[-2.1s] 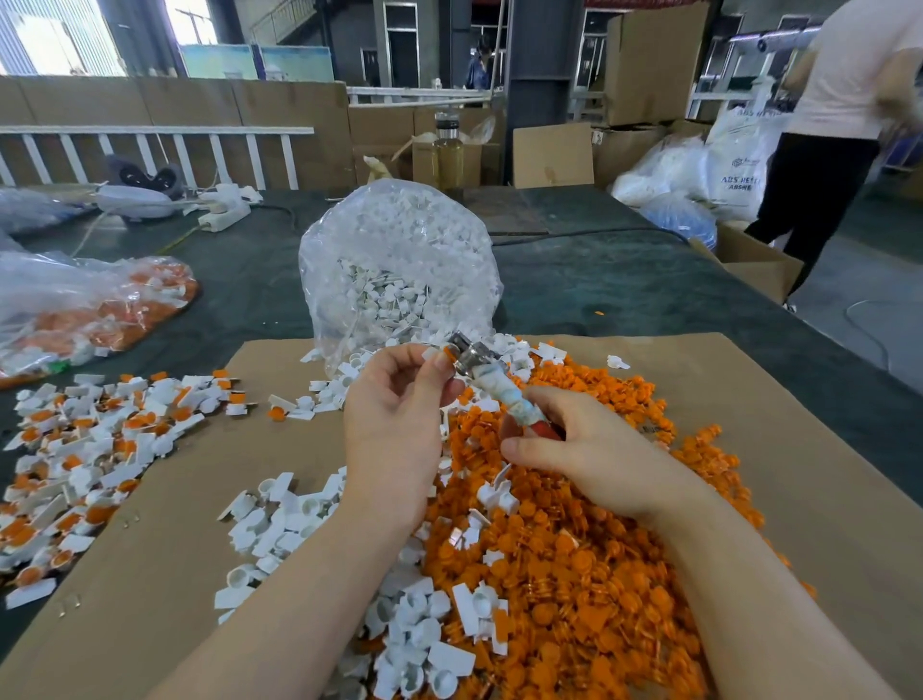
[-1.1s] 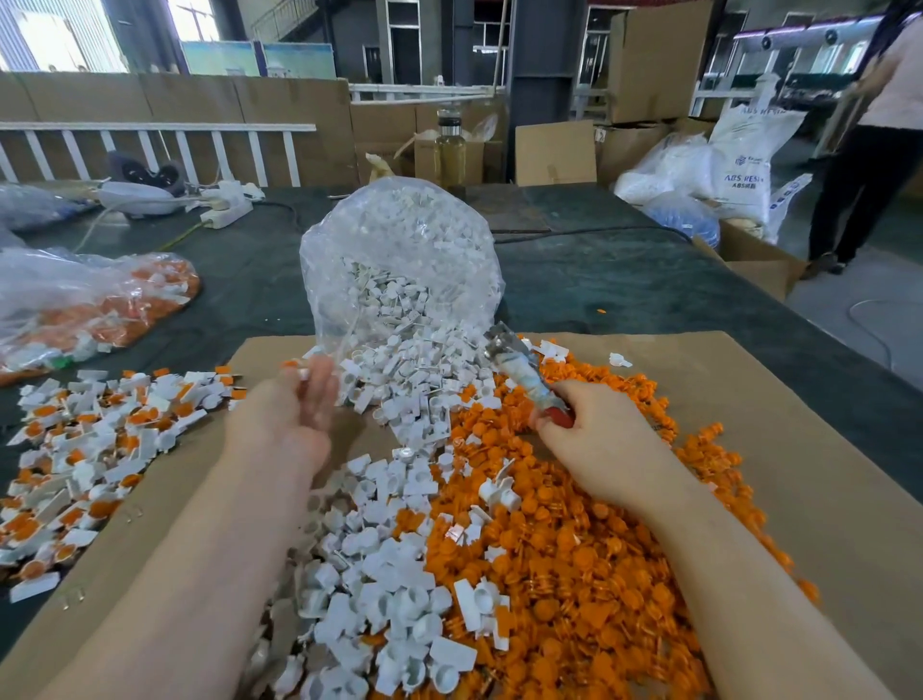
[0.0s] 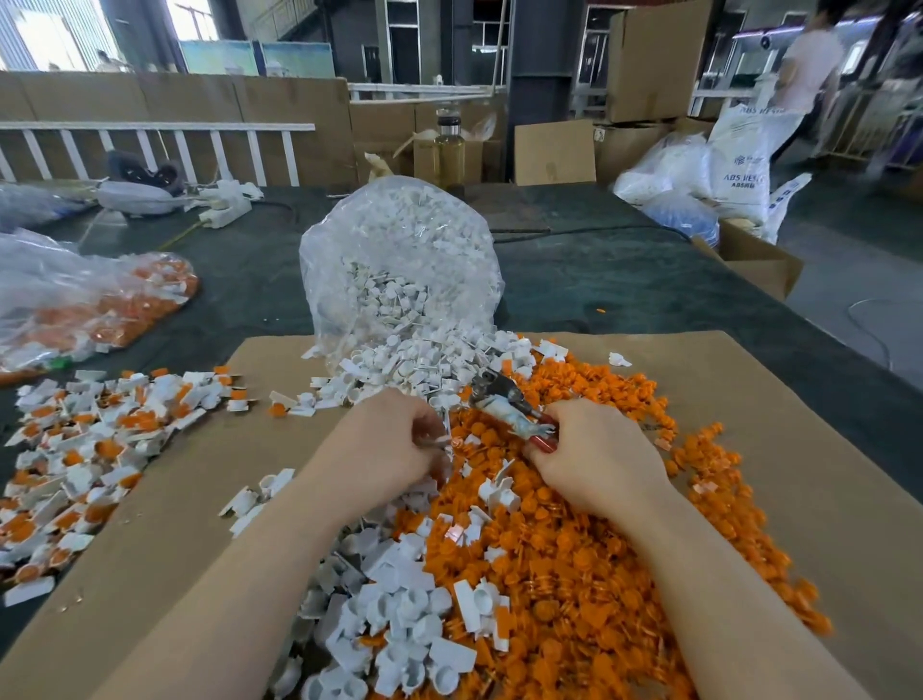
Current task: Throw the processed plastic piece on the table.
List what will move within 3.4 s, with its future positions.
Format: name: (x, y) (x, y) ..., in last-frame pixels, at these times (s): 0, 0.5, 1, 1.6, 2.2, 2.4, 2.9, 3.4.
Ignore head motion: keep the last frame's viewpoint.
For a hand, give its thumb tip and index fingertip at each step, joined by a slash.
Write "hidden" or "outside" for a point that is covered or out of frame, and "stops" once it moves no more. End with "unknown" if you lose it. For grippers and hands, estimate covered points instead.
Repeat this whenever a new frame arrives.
metal pliers with taped red handles: (508, 413) (517, 397) (535, 353) (548, 331) (537, 340) (538, 341) (528, 338) (519, 339)
small white and orange plastic piece: (441, 440) (438, 419) (435, 396) (477, 374) (491, 374) (492, 374) (492, 373) (474, 369)
left hand: (449, 444)/(447, 432) (440, 437)/(440, 433) (451, 393)/(447, 392) (494, 378)/(472, 365) (503, 384)/(491, 368) (504, 381)/(492, 367) (500, 374)/(494, 365) (480, 369)/(471, 364)
right hand: (516, 434)/(533, 427) (527, 426)/(534, 426) (529, 388)/(530, 384) (508, 373)/(514, 365) (507, 366)/(518, 364) (505, 369)/(516, 366) (499, 371)/(509, 369) (502, 390)/(495, 381)

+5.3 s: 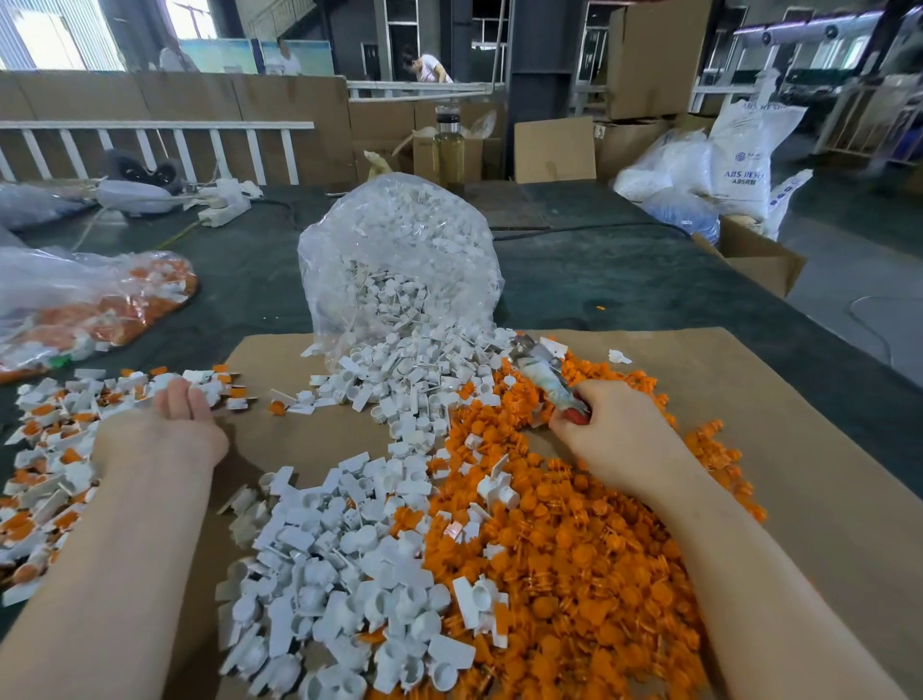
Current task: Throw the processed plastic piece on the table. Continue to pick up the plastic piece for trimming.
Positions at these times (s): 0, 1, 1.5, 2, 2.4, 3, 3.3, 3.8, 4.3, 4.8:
metal pliers with taped red handles: (548, 381) (516, 404) (521, 362) (532, 337) (524, 343) (521, 345) (522, 343) (513, 345) (536, 369) (522, 353)
small white and orange plastic piece: hidden (401, 407) (443, 366) (473, 385) (480, 386) (488, 379) (488, 376) (480, 376) (464, 357) (483, 378)
right hand: (552, 406)/(574, 425) (513, 430)/(531, 412) (514, 390)/(526, 374) (504, 380)/(516, 359) (499, 386)/(519, 360) (499, 385)/(511, 358) (499, 382)/(513, 361) (516, 393)/(505, 370) (522, 416)/(512, 401) (499, 387)/(506, 372)

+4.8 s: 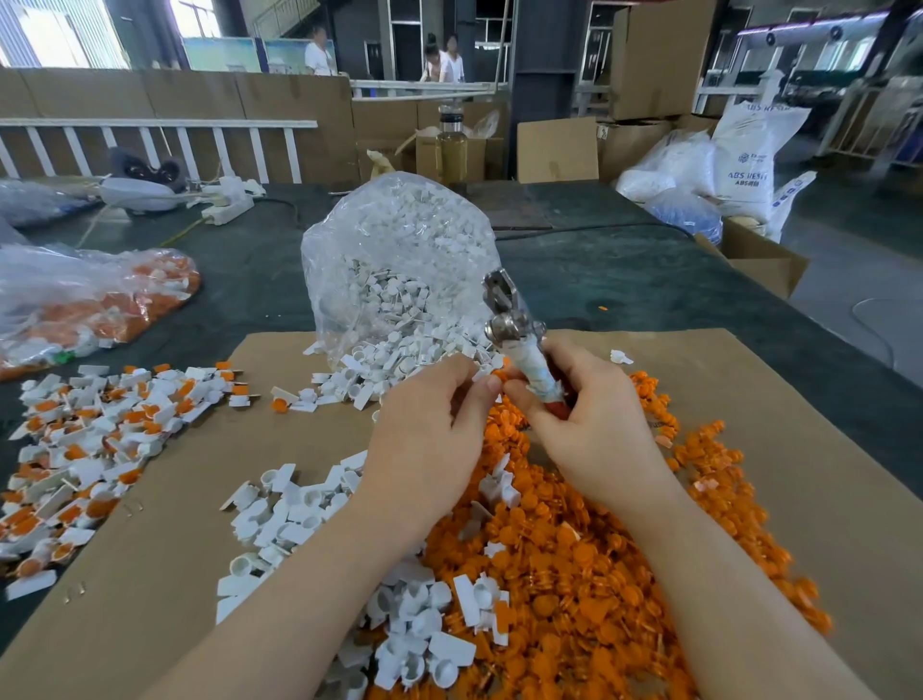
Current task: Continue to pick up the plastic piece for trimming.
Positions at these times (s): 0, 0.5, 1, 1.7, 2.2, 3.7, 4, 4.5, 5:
metal pliers with taped red handles: (525, 351) (531, 375) (530, 392) (542, 375) (526, 405) (559, 329) (538, 337) stops
small white and orange plastic piece: (486, 375) (473, 363) (467, 356) (300, 338) hidden hidden hidden hidden hidden
left hand: (492, 370)/(470, 418) (475, 355)/(467, 403) (469, 349)/(467, 391) (296, 337)/(313, 345) (167, 383)/(188, 364) (491, 378)/(483, 386) (496, 384)/(487, 376) (503, 384)/(496, 379) (507, 378)/(497, 377)
right hand: (502, 385)/(509, 370) (516, 415)/(516, 408) (521, 437)/(511, 444) (534, 400)/(542, 407) (528, 428)/(539, 428) (522, 367)/(524, 366) (508, 370)/(515, 371) stops

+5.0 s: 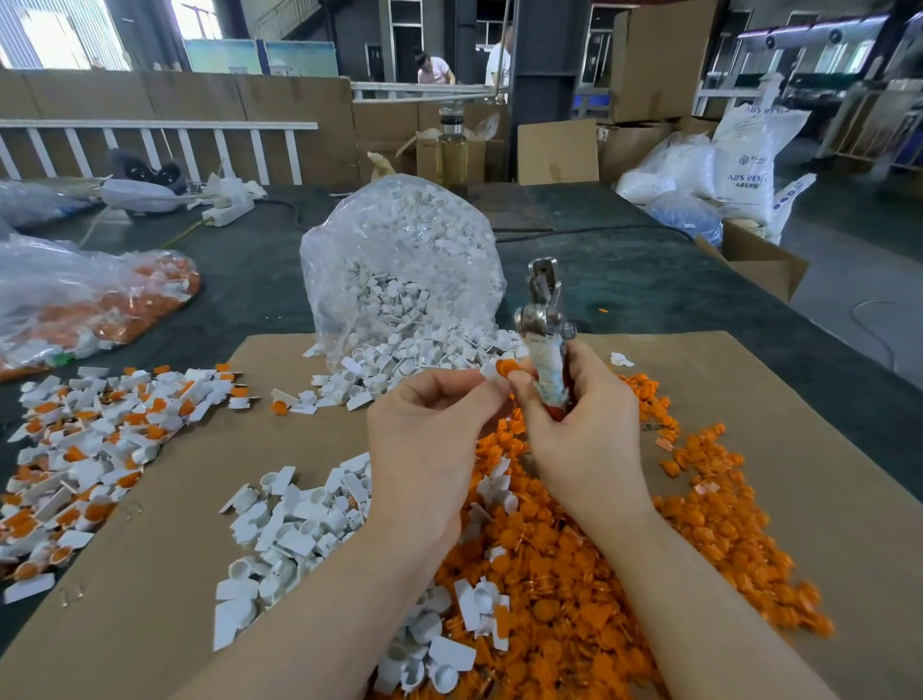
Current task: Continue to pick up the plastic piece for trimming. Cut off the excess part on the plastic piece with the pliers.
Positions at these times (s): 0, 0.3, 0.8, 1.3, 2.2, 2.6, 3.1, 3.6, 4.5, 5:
metal pliers with taped red handles: (545, 343) (537, 347) (519, 350) (534, 386) (535, 388) (568, 389) (543, 425) (543, 389) (549, 371) (544, 358)
small white and orange plastic piece: (492, 371) (496, 375) (484, 373) (476, 362) (316, 353) hidden hidden hidden hidden hidden
small white and orange plastic piece: hidden hidden hidden hidden hidden hidden hidden hidden (373, 419) (430, 376)
left hand: (506, 382)/(497, 381) (508, 380)/(497, 385) (497, 370)/(482, 382) (481, 362)/(474, 366) (336, 352)/(343, 356) (178, 443)/(223, 407) (329, 371)/(335, 358) (347, 412)/(367, 408) (379, 429)/(377, 411) (426, 373)/(456, 363)
right hand: (510, 368)/(520, 370) (512, 374)/(524, 375) (501, 386)/(505, 374) (519, 437)/(511, 417) (526, 417)/(532, 426) (561, 417)/(583, 432) (548, 455)/(560, 437) (524, 419)/(548, 418) (535, 399)/(545, 378) (528, 390)/(530, 373)

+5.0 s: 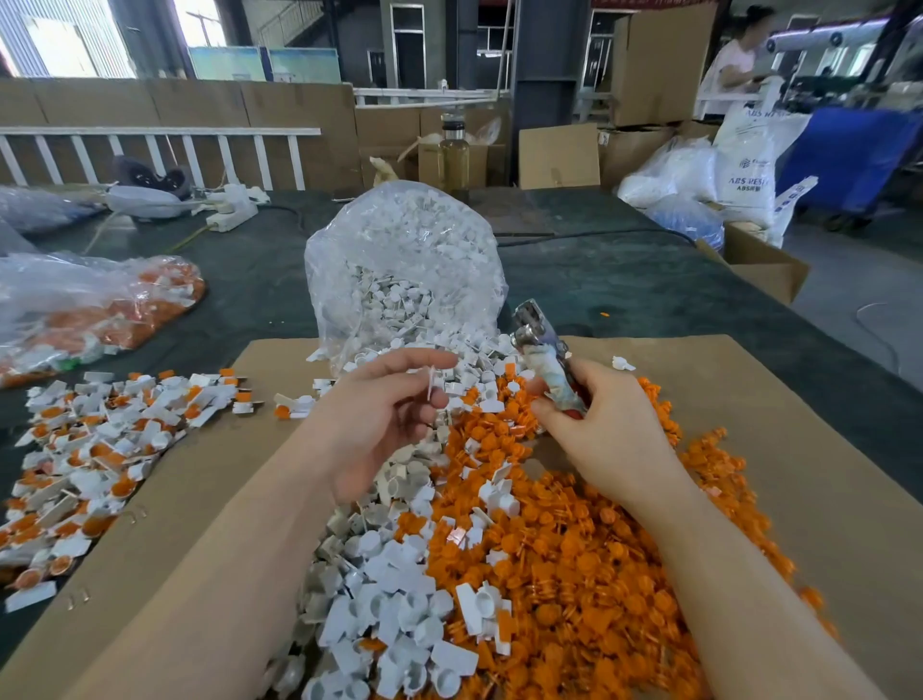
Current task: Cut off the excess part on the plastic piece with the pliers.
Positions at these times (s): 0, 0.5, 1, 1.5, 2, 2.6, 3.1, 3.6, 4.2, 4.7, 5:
metal pliers with taped red handles: (545, 362) (541, 352) (527, 355) (526, 354) (537, 354) (516, 393) (515, 395) (555, 374) (509, 430) stops
small white and orange plastic piece: (433, 381) (477, 377) (490, 389) (494, 390) (476, 377) (462, 361) (464, 363) (242, 383) hidden hidden hidden
left hand: (428, 378)/(458, 367) (480, 373)/(493, 367) (493, 393)/(493, 392) (496, 389)/(501, 392) (480, 373)/(472, 378) (464, 365)/(462, 365) (467, 369)/(467, 365) (238, 386)/(254, 377) (339, 369)/(341, 368) (406, 435)/(390, 418) (405, 442)/(390, 429)
right hand: (530, 394)/(532, 378) (511, 393)/(525, 357) (505, 393)/(523, 357) (502, 391)/(518, 356) (513, 390)/(514, 363) (502, 427)/(502, 425) (503, 415)/(528, 441) (541, 393)/(559, 402) (517, 448)/(525, 438) (504, 445)/(519, 431) (502, 447)/(518, 444)

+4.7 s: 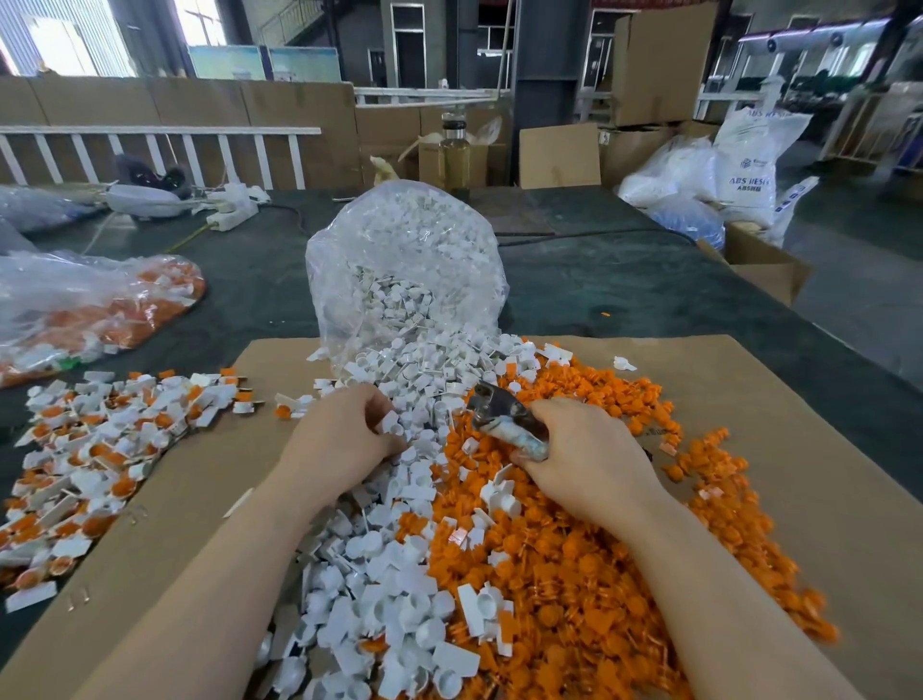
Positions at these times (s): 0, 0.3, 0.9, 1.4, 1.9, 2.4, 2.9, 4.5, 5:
metal pliers with taped red handles: (511, 426) (506, 428) (525, 432) (526, 413) (525, 376) (534, 360) (534, 361) (524, 395) (536, 384)
small white and orange plastic piece: (389, 423) (395, 425) (441, 395) (460, 390) (491, 390) (492, 390) (502, 394) (476, 366) (315, 357)
left hand: (406, 434)/(390, 417) (406, 442)/(391, 429) (446, 399)/(428, 394) (473, 398)/(453, 399) (496, 391)/(491, 404) (501, 390)/(493, 395) (511, 401)/(508, 405) (485, 371)/(478, 371) (321, 353)/(331, 356)
right hand: (505, 445)/(519, 431) (503, 447)/(519, 444) (510, 458)/(530, 446) (516, 443)/(535, 443) (504, 410)/(525, 415) (505, 388)/(524, 400) (511, 395)/(529, 404) (517, 416)/(520, 435) (524, 399)/(539, 422)

